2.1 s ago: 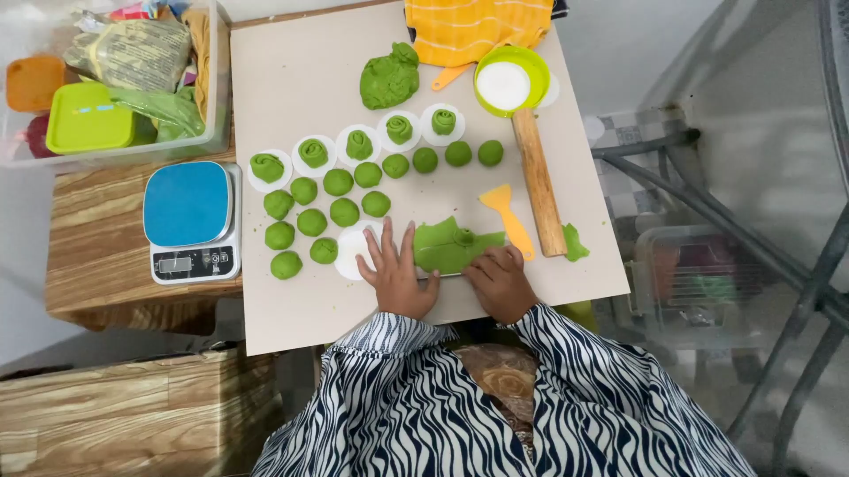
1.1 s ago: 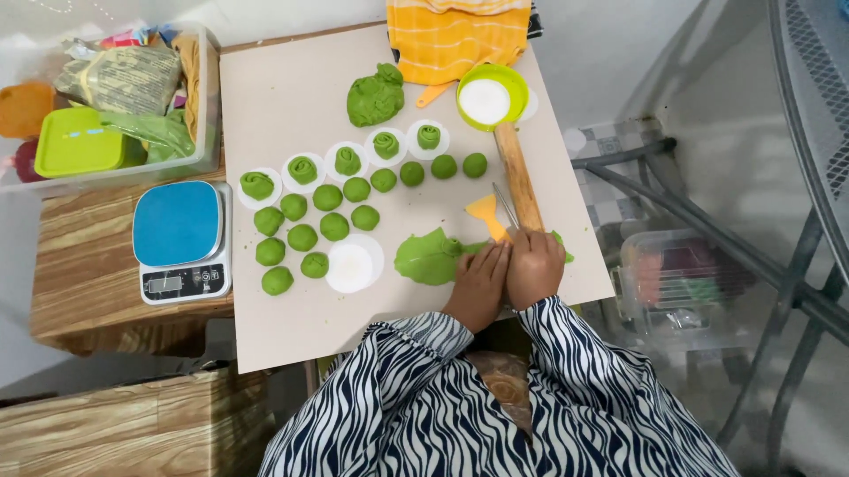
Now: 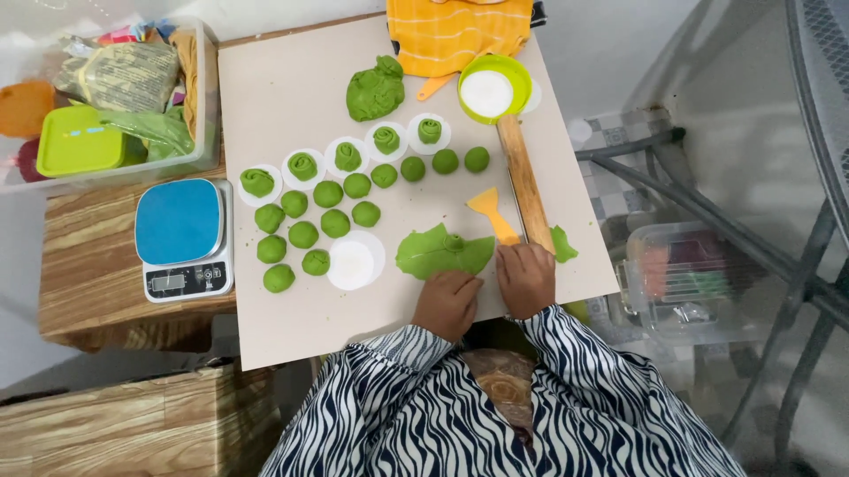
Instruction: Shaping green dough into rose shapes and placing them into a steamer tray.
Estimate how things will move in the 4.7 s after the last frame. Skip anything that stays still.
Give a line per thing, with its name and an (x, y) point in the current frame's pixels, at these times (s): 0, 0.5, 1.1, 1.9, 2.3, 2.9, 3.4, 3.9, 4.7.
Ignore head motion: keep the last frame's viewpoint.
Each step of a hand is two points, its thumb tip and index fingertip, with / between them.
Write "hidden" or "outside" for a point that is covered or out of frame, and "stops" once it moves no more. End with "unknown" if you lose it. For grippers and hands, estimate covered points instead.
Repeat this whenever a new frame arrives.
left hand: (476, 293)/(484, 281) (468, 284)/(463, 281) (467, 285)/(464, 282) (480, 271)/(470, 265) (486, 272)/(464, 269) (482, 274)/(466, 265) (462, 266)/(460, 260) (463, 252)/(462, 257) (451, 253)/(443, 246)
right hand: (498, 253)/(500, 247) (484, 245)/(490, 231) (483, 244)/(493, 234) (474, 245)/(489, 236) (479, 245)/(483, 242) (487, 241)/(486, 240) (485, 238)/(481, 234) (480, 241)/(478, 229) (477, 244)/(477, 231)

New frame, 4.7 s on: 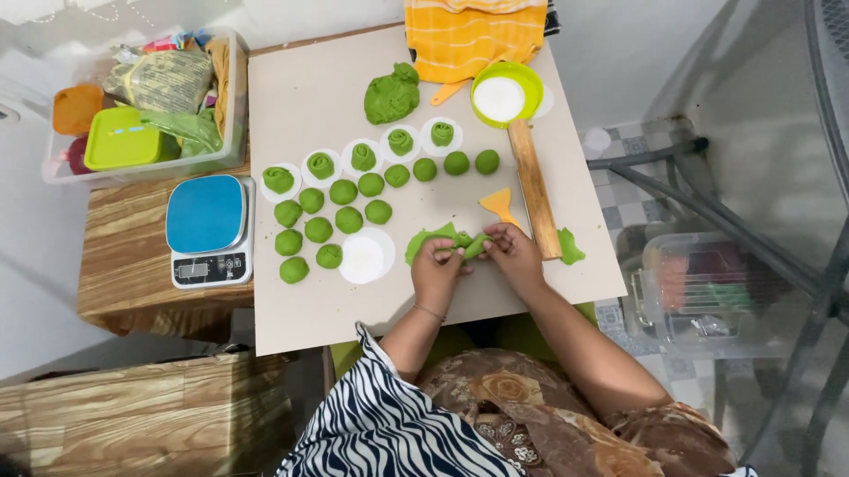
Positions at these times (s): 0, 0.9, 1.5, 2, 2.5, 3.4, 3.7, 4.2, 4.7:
left hand: (459, 251)/(452, 244) (451, 246)/(457, 232) (451, 245)/(462, 234) (448, 237)/(458, 231) (446, 236)/(449, 231) (450, 232)/(449, 226) (449, 237)/(451, 222) (453, 240)/(457, 219) (447, 239)/(443, 220)
right hand: (486, 244)/(486, 231) (482, 229)/(475, 222) (471, 230)/(476, 226) (474, 236)/(463, 226) (458, 245)/(457, 230) (460, 245)/(463, 229) (464, 243)/(466, 229) (466, 240)/(466, 227) (461, 244)/(458, 231)

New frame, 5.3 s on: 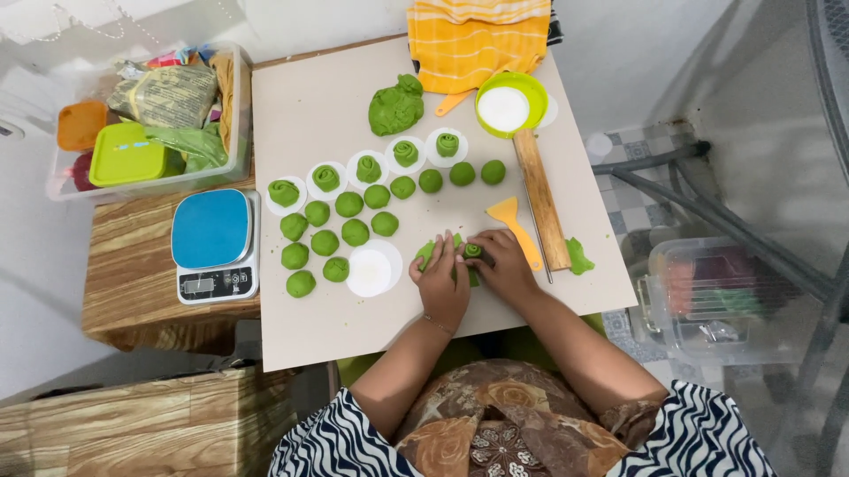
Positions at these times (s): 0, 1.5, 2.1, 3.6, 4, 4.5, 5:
flat green dough petal: (428, 248) (428, 248) (428, 248) (449, 256) (450, 249) (455, 247) (462, 256)
left hand: (457, 255)/(451, 233) (427, 264)/(426, 249) (425, 261)/(422, 248) (445, 242)/(444, 246) (443, 235)/(445, 238) (447, 240)/(445, 238) (449, 256)/(454, 253)
right hand: (468, 257)/(470, 242) (485, 242)/(481, 236) (481, 245)/(477, 237) (486, 228)/(479, 219) (459, 240)/(456, 240) (473, 238)/(470, 234) (478, 240)/(472, 239)

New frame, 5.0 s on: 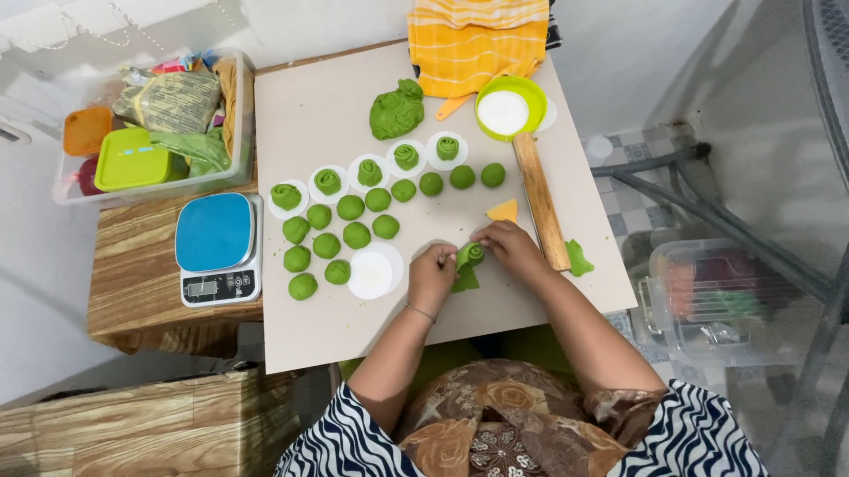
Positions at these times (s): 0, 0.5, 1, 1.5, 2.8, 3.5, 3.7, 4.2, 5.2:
left hand: (451, 256)/(455, 254) (463, 267)/(455, 257) (492, 284)/(463, 250) (474, 268)/(471, 240) (475, 262)/(468, 236) (467, 255)/(463, 233) (468, 256)/(462, 230) (468, 257)/(465, 231) (469, 259)/(465, 240)
right hand: (480, 240)/(474, 239) (478, 269)/(476, 245) (484, 274)/(485, 267) (491, 262)/(488, 259) (488, 249)/(482, 243) (474, 259)/(474, 240) stops

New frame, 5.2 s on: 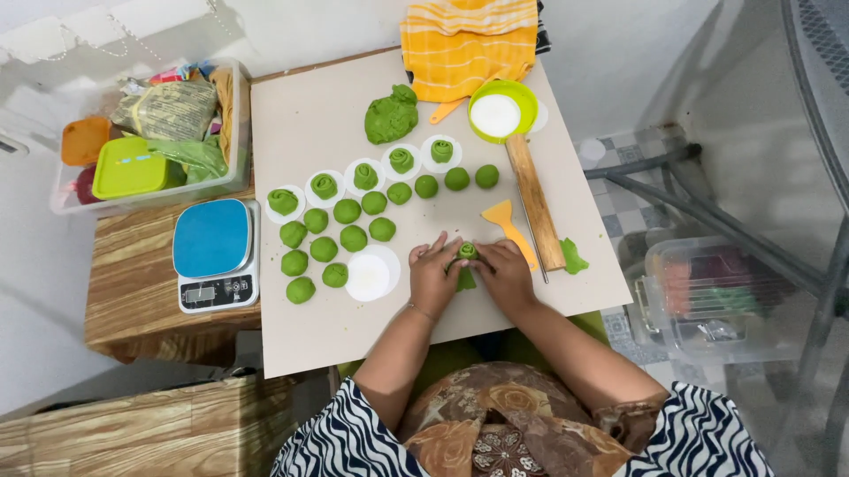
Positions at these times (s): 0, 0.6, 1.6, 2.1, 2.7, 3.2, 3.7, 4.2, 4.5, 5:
flat green dough petal: (464, 280) (464, 280) (464, 280) (464, 280) (449, 277) (450, 271) (444, 271) (445, 258) (454, 250) (471, 253)
left hand: (465, 259)/(461, 240) (424, 280)/(421, 266) (425, 272)/(421, 271) (422, 275)/(417, 270) (431, 279)/(421, 277) (432, 257)/(435, 259) (439, 262)/(430, 259) (444, 260)/(427, 244) (442, 251)/(434, 236) (452, 243)/(462, 232)
right hand: (470, 260)/(473, 245) (487, 250)/(487, 248) (487, 249)/(485, 248) (486, 251)/(483, 250) (486, 250)/(484, 248) (446, 291)/(467, 279) (473, 271)/(468, 265) (477, 269)/(471, 263) (474, 254)/(483, 251) (483, 247)/(478, 243)

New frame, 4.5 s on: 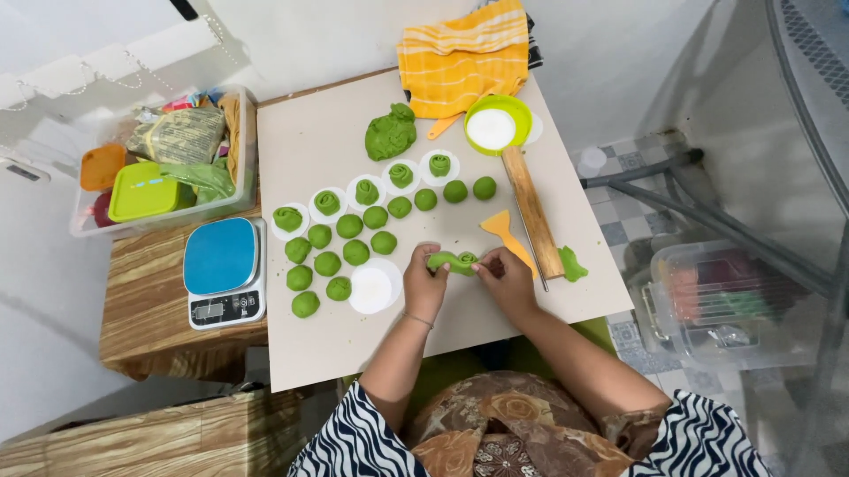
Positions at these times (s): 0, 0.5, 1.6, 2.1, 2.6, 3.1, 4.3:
flat green dough petal: (451, 262) (468, 269) hidden hidden hidden hidden hidden
left hand: (443, 263)/(435, 248) (453, 255)/(462, 244) (478, 272)/(466, 238) (478, 269)/(473, 237) (474, 272)/(468, 239) (474, 271)/(467, 248) (476, 271)/(468, 249)
right hand: (474, 265)/(483, 262) (483, 258)/(478, 255) (484, 255)/(479, 254) (493, 270)/(472, 246) (495, 274)/(481, 257) (496, 271)/(479, 260) (496, 270)/(473, 249)

